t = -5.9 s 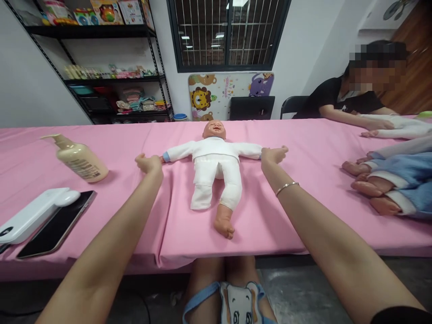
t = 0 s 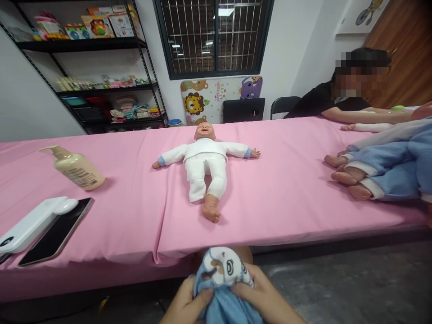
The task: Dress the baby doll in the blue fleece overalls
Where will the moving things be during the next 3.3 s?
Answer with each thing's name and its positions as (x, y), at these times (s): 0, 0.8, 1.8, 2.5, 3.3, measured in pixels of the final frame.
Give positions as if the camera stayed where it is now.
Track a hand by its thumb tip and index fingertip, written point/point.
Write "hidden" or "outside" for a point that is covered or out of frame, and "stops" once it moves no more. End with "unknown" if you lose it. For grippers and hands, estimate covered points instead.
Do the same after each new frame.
blue fleece overalls: (224, 290) (220, 204) (217, 194) (215, 190) (209, 187)
left hand: (210, 290)/(213, 280) (202, 165)/(203, 166) (193, 191)/(208, 182) (197, 162)/(199, 161) (197, 159)/(198, 158)
right hand: (228, 286)/(218, 271) (209, 188)/(209, 182) (209, 173)/(198, 162) (211, 176)/(204, 164) (216, 168)/(206, 163)

